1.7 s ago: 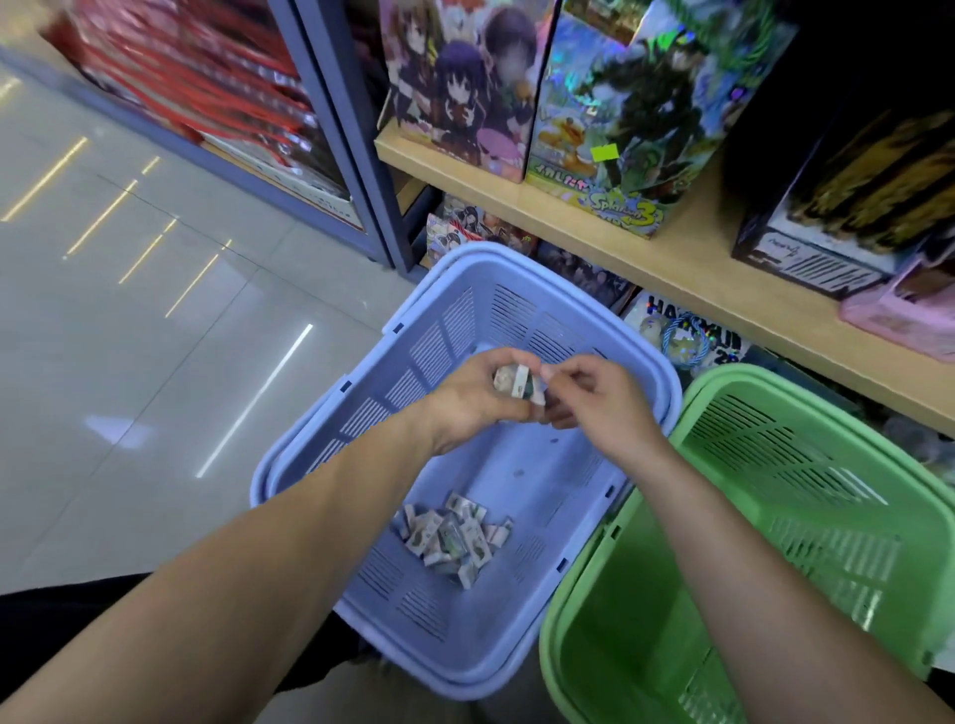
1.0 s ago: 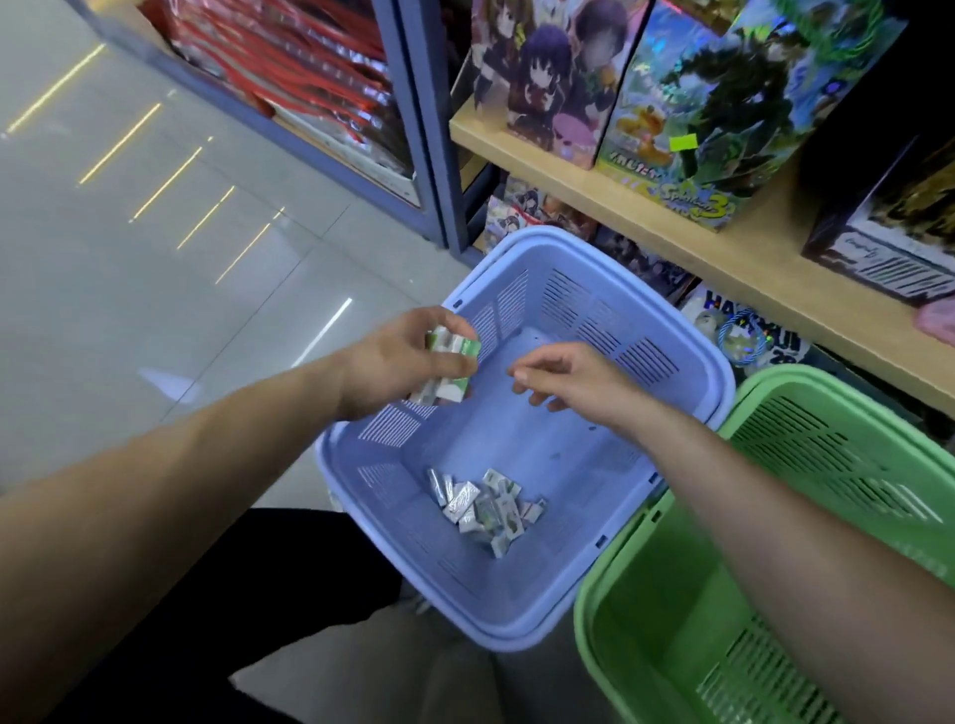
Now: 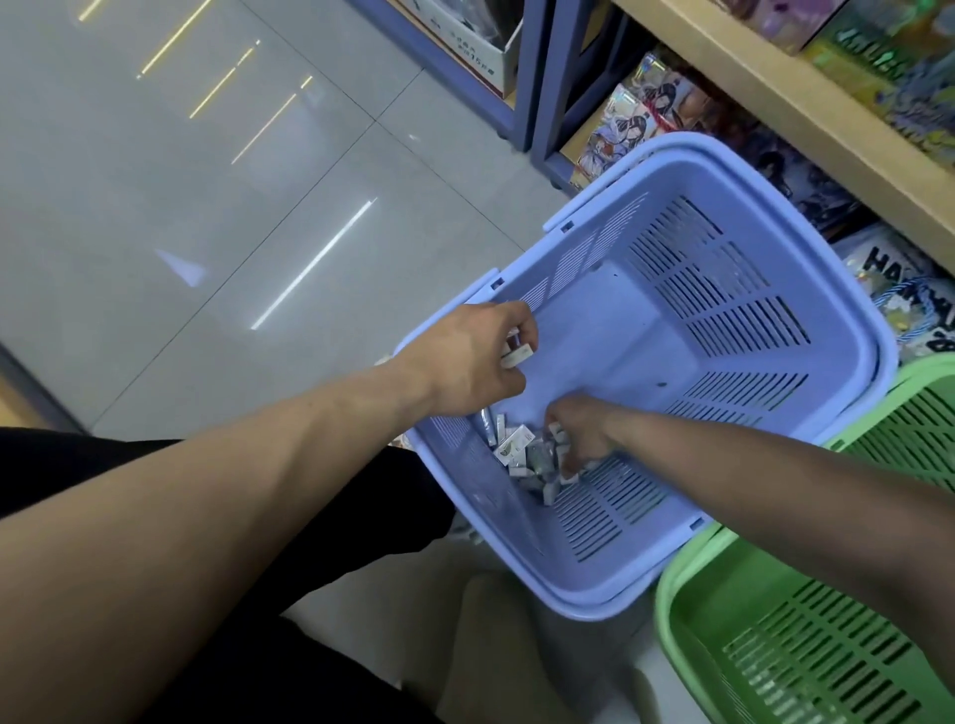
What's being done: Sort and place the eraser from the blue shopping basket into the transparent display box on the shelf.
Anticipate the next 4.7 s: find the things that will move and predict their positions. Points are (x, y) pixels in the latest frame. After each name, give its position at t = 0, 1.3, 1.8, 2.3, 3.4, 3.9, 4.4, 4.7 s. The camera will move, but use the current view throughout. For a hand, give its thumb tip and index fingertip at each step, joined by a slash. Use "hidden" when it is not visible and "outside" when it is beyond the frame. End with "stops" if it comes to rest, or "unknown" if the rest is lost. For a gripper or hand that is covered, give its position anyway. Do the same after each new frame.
handful of white and green erasers: (515, 349) outside (938, 410) outside hidden hidden hidden hidden
left hand: (509, 374)/(528, 347) outside outside outside unknown
right hand: (559, 476)/(553, 438) outside outside outside unknown

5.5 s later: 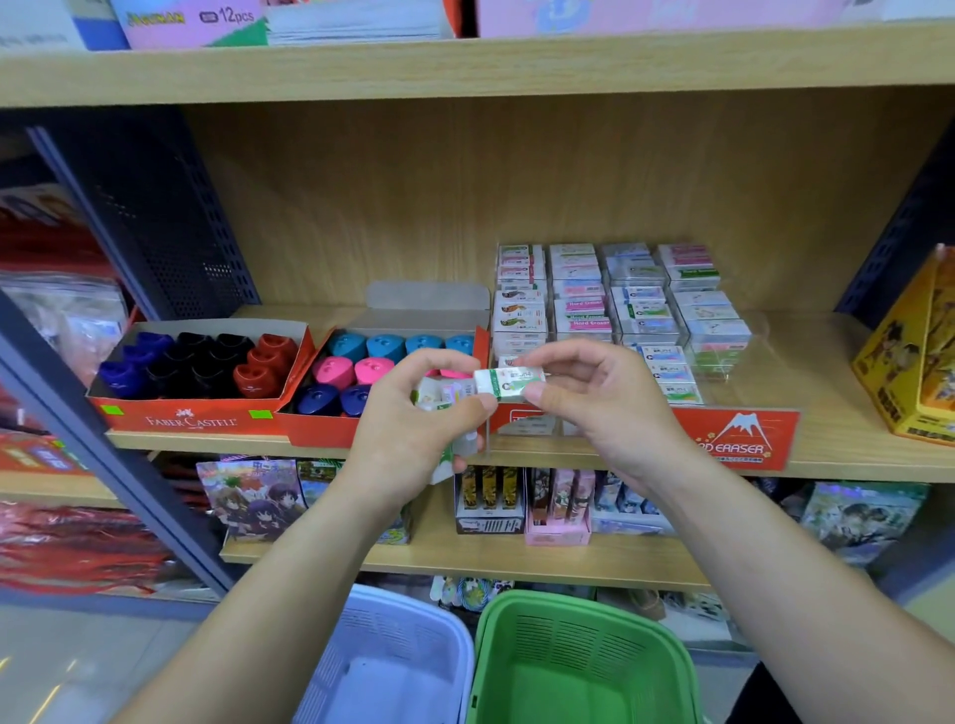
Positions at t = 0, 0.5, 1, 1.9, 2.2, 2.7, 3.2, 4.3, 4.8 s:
handful of white and green erasers: (446, 403) (453, 408) (535, 372) (597, 353) (619, 360) (606, 372) (589, 378) (606, 359) (575, 389)
white eraser with green band: (509, 382) (540, 416) (737, 346) (724, 396) stops
pale purple eraser: hidden hidden hidden (608, 350) (643, 359) (690, 375) (771, 355) hidden hidden
green-sleeved eraser: hidden hidden hidden hidden hidden hidden hidden (656, 375) (658, 395)
left hand: (493, 396)/(484, 371) (501, 405)/(482, 389) (574, 367)/(557, 356) (640, 352)/(618, 339) (687, 381)/(652, 330) (670, 381)/(653, 334) (643, 396)/(624, 354) (661, 356)/(645, 311) (625, 367)/(607, 337)
right hand: (524, 395)/(523, 363) (563, 426)/(556, 401) (766, 333)/(764, 327) (760, 379)/(733, 386) (745, 349)/(729, 352) (709, 369)/(693, 341) (791, 342)/(785, 338) (659, 373)/(642, 333) (654, 390)/(638, 352)

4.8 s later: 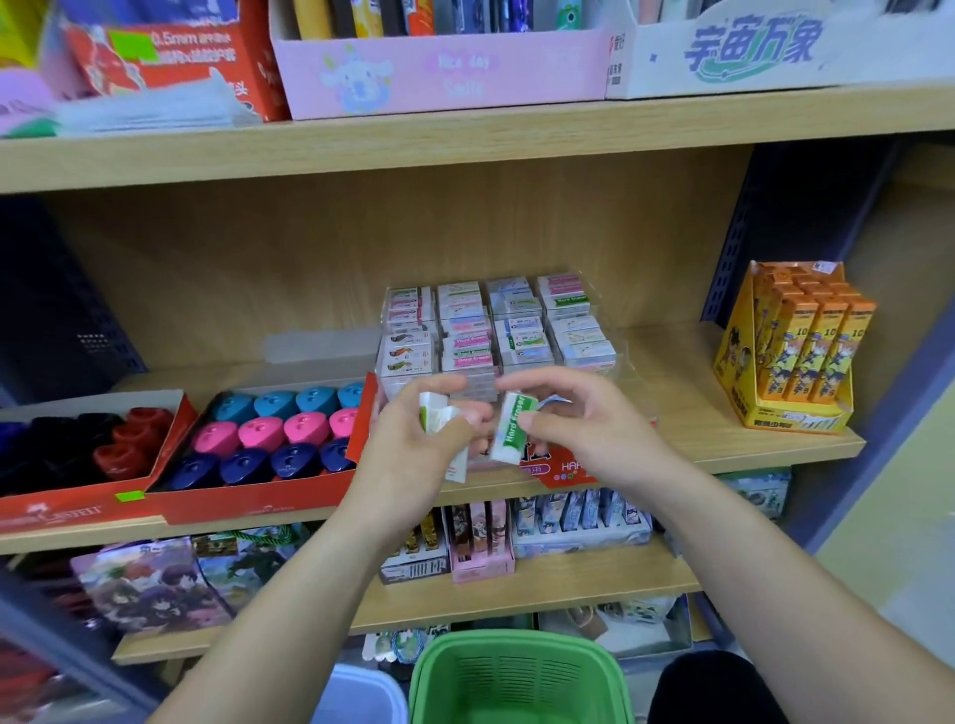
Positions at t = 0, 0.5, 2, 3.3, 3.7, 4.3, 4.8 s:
handful of white and green erasers: (443, 430) (322, 442) (343, 438) hidden hidden hidden hidden
green-sleeved eraser: (513, 427) (490, 363) (468, 347) stops
white eraser with pale green label: hidden hidden hidden (359, 434) (430, 425) (528, 400) hidden
left hand: (484, 404)/(471, 376) (353, 418)/(351, 411) (397, 431)/(390, 414) (360, 450)/(346, 429) (442, 442)/(423, 383) (433, 405)/(434, 384) (413, 429)/(407, 400)
right hand: (518, 420)/(497, 387) (510, 359)/(508, 345) (403, 431)/(398, 399) (375, 443)/(373, 410) (453, 432)/(454, 415) (543, 394)/(542, 384) (475, 413)/(472, 427)

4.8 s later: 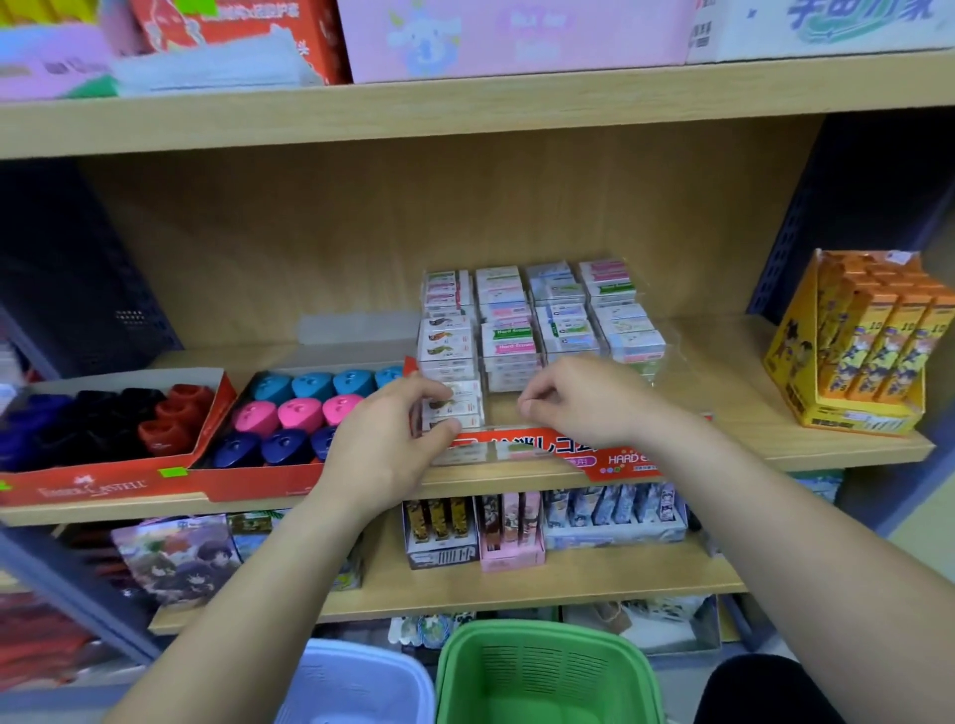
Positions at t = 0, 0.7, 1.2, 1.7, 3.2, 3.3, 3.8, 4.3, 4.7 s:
left hand: (456, 416)/(449, 386) outside outside outside outside outside outside outside outside
right hand: (519, 401)/(515, 416) outside/(336, 719) outside outside outside outside outside outside outside

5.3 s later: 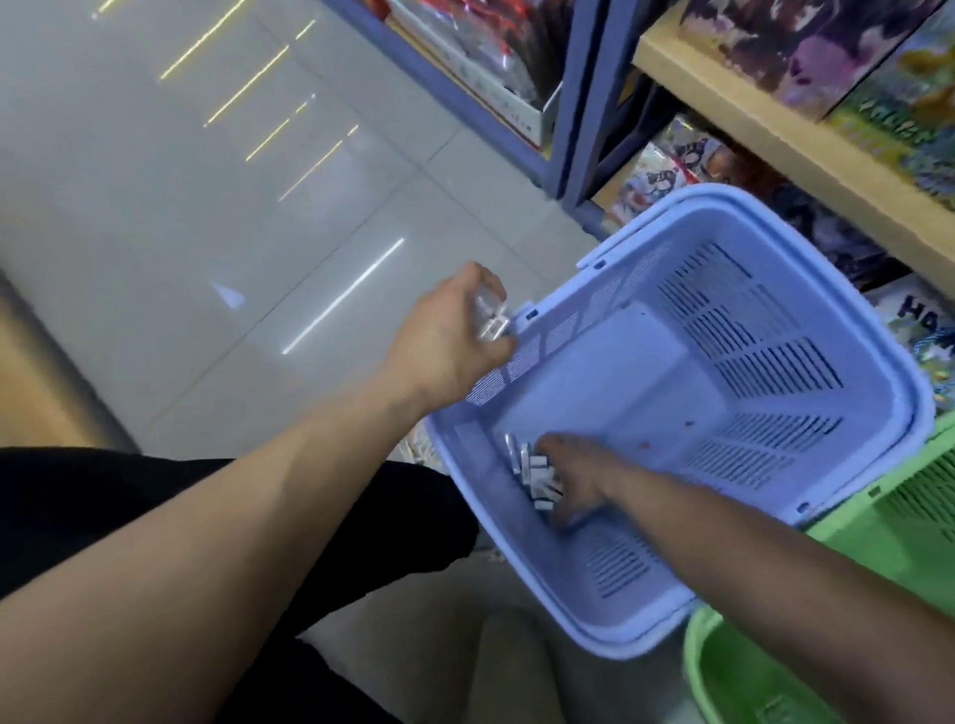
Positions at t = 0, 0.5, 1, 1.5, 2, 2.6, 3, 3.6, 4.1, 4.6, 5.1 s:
handful of white and blue erasers: (491, 315) (500, 310) (546, 296) outside outside (873, 404) (853, 388) (858, 383) (834, 387) outside hidden
white eraser with orange food picture: hidden hidden hidden hidden hidden outside outside outside (914, 405) outside hidden
white eraser with red food picture: hidden hidden (607, 407) outside outside outside (934, 422) (925, 410) (908, 435) outside hidden
left hand: (511, 339)/(500, 298) (525, 336)/(506, 294) (593, 336)/(567, 295) outside outside outside outside/(939, 348) outside/(936, 349) outside/(872, 351) outside unknown
right hand: (551, 520)/(550, 474) (551, 508)/(540, 485) (609, 396)/(605, 356) outside outside outside outside outside outside outside unknown

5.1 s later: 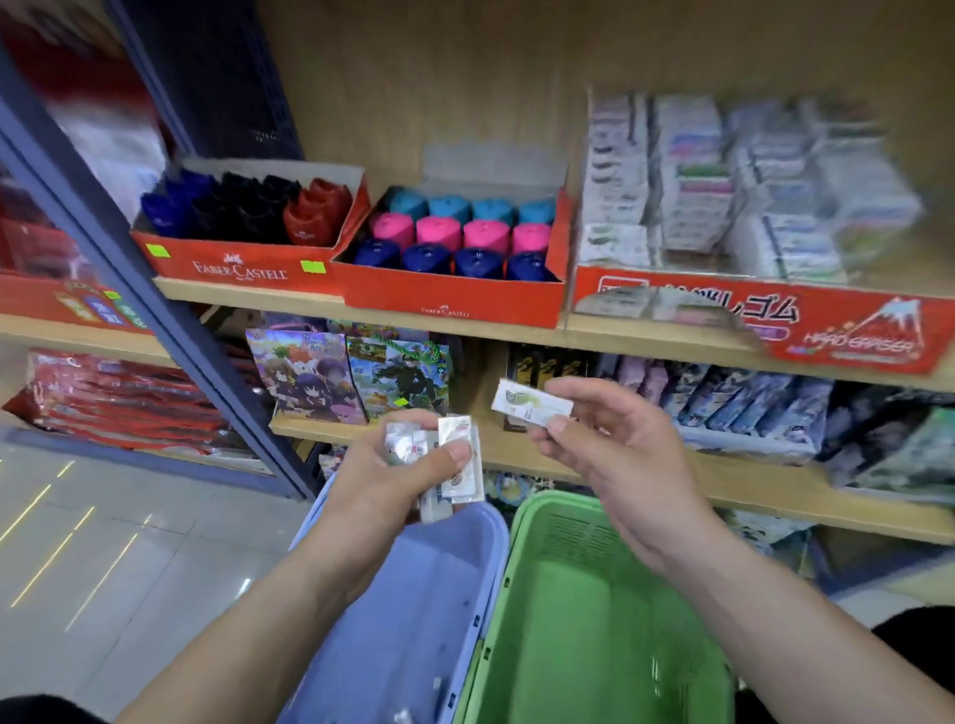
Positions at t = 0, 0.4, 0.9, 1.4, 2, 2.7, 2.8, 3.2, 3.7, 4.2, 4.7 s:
handful of white and blue erasers: (421, 460) (480, 299) (466, 272) (477, 300) (466, 324) (448, 321) (447, 319) (448, 312) (475, 313) (462, 308) (476, 309)
white eraser with green food picture: (531, 405) (659, 213) (616, 214) (616, 214) (616, 214) hidden hidden hidden hidden hidden hidden
white eraser with orange food picture: (458, 455) (536, 293) (518, 260) (525, 278) (540, 303) (620, 229) (613, 238) (609, 241) (609, 241) hidden hidden
white eraser with red food picture: (469, 469) (546, 314) (530, 280) (525, 301) (520, 326) (501, 318) (501, 315) (507, 306) (553, 293) (610, 237) hidden
left hand: (475, 447)/(445, 425) (549, 289)/(516, 267) (526, 254)/(499, 246) (536, 268)/(513, 270) (532, 314)/(497, 292) (510, 312)/(479, 294) (508, 311)/(480, 292) (509, 305)/(478, 282) (528, 304)/(501, 283) (514, 309)/(487, 278) (528, 305)/(498, 276)
right hand: (551, 424)/(546, 389) (679, 222)/(692, 197) (621, 221)/(608, 219) (529, 301)/(538, 256) (545, 320)/(537, 239) (632, 222)/(642, 196) (631, 223)/(629, 211) (626, 226)/(603, 220) (565, 314)/(564, 276) (639, 221)/(620, 219) (548, 266)/(546, 259)

